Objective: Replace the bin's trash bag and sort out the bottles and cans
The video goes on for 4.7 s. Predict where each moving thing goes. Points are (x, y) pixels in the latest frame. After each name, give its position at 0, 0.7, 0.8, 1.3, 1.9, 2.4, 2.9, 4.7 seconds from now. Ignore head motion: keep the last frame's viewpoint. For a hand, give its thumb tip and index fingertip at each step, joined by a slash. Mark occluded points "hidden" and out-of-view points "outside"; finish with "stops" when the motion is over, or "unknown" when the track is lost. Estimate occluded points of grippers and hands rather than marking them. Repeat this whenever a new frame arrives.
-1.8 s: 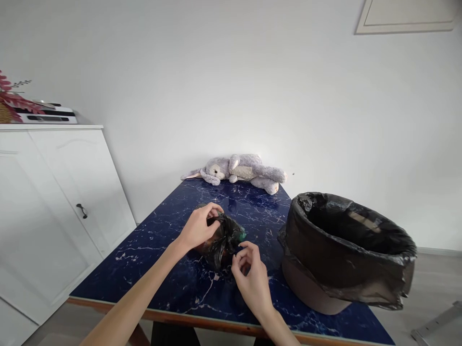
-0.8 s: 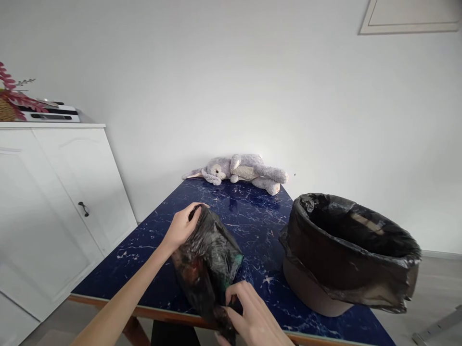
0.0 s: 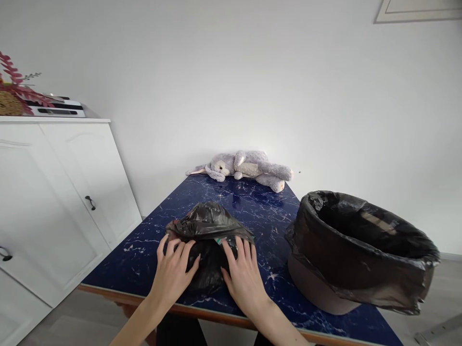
loose black plastic bag: (209, 244) (207, 236) (207, 235) (208, 235) (210, 243) (202, 244) (213, 247) (220, 242)
clear plastic bottle with teal cap: hidden hidden hidden (223, 245) (125, 195) (146, 213) (171, 205) (158, 203)
left hand: (196, 254)/(197, 244) (220, 249)/(236, 237) (219, 249)/(235, 237) (215, 245)/(227, 232) (135, 199)/(123, 186) (156, 208)/(141, 202) (178, 200)/(165, 194) (132, 200)/(134, 200)
right hand: (228, 265)/(222, 241) (238, 256)/(238, 243) (244, 251)/(240, 243) (250, 255)/(244, 245) (255, 257)/(251, 236) (236, 262)/(226, 242) (259, 266)/(251, 245) (273, 232)/(263, 227)

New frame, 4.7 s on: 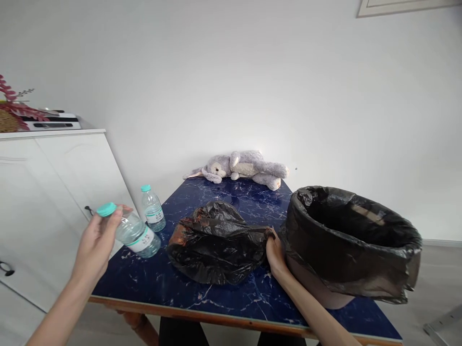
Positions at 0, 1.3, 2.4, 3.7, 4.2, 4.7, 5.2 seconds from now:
loose black plastic bag: (217, 244) (219, 242) (215, 242) (200, 228) (226, 242) (221, 246) (221, 246)
clear plastic bottle with teal cap: (132, 232) (134, 222) stops
orange soda can: hidden hidden hidden (193, 235) (182, 252) (175, 212) (173, 214)
left hand: (122, 209)/(125, 208) (221, 243)/(223, 230) (200, 222)/(208, 206) (195, 234)/(196, 223) (181, 261)/(193, 232) (173, 222)/(180, 210) (174, 221)/(177, 209)
right hand: (268, 231)/(259, 227) (263, 238)/(257, 233) (253, 240)/(250, 238) (229, 258)/(226, 245) (256, 285)/(256, 268) (261, 286)/(258, 268) (261, 282)/(259, 263)

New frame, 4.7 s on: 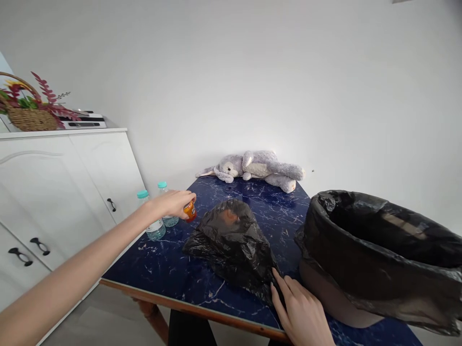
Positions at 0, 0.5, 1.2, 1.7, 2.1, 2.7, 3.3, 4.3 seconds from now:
orange soda can: hidden hidden hidden hidden (231, 221) (177, 259) (170, 237) (170, 223)
left hand: (187, 218)/(193, 206) (187, 216)/(190, 205) (244, 284)/(254, 282) (231, 232)/(232, 233) (225, 223)/(234, 221) (187, 260)/(183, 237) (174, 243)/(158, 229) (186, 254)/(184, 241)

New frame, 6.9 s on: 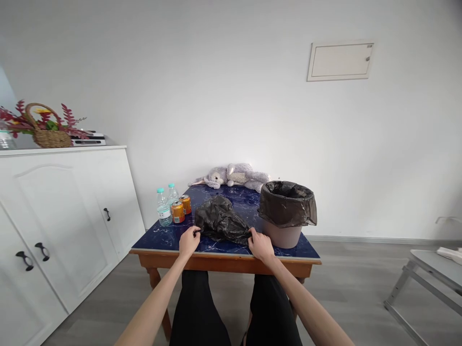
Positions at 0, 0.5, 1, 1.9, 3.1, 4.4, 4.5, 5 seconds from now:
loose black plastic bag: (220, 220) (218, 227) (209, 191) (241, 270) (223, 254) (232, 256) (232, 257) (227, 247)
left hand: (202, 231)/(199, 228) (197, 219)/(195, 221) unknown
right hand: (246, 240)/(250, 234) (244, 223)/(248, 220) (271, 235)/(265, 225) (283, 267)/(278, 255) (214, 277)/(214, 276) (254, 296)/(251, 305) (258, 297)/(257, 309) (265, 247)/(259, 255)

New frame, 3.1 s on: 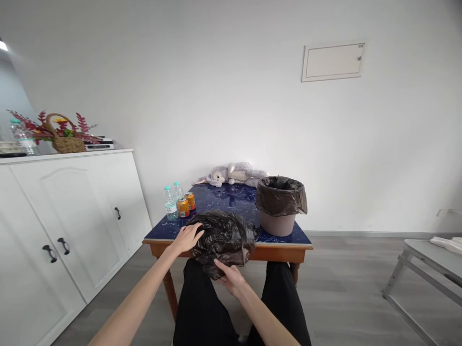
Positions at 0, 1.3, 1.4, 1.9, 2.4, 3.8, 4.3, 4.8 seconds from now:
loose black plastic bag: (224, 242) (231, 243) (231, 243) (227, 234) (227, 231) (230, 226) (232, 229) (236, 221)
left hand: (202, 231)/(202, 226) (200, 246)/(204, 233) (199, 246)/(204, 233) (195, 234)/(195, 234) (195, 224)/(194, 217) (202, 226)/(208, 215) (227, 230)/(230, 223) (233, 232)/(237, 223)
right hand: (216, 259)/(216, 260) (249, 271)/(247, 279) (252, 271)/(252, 282) (258, 231)/(254, 239) (221, 244)/(218, 224) unknown

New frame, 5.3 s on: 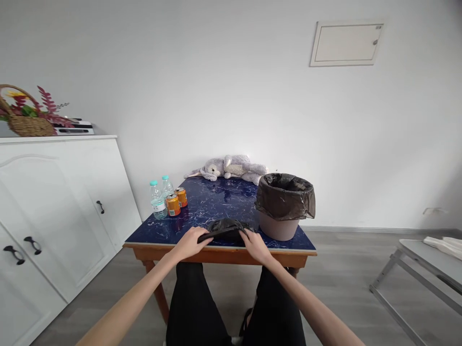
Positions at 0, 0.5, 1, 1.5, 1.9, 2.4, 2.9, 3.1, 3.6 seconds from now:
loose black plastic bag: (227, 231) (235, 228) (237, 224) (234, 213) (235, 209) (246, 200) (247, 206) stops
left hand: (212, 240)/(212, 233) (228, 233)/(233, 225) (224, 234)/(227, 224) (205, 225)/(204, 217) (208, 226)/(207, 220) (207, 225)/(206, 223) (201, 231)/(199, 223) (191, 239)/(188, 229) (195, 242)/(184, 230)
right hand: (238, 235)/(237, 235) (240, 226)/(240, 220) (228, 234)/(231, 225) (236, 214)/(238, 209) (224, 222)/(228, 214) (243, 207)/(245, 202) (238, 228)/(235, 218) (279, 205)/(274, 192) (279, 199)/(283, 194)

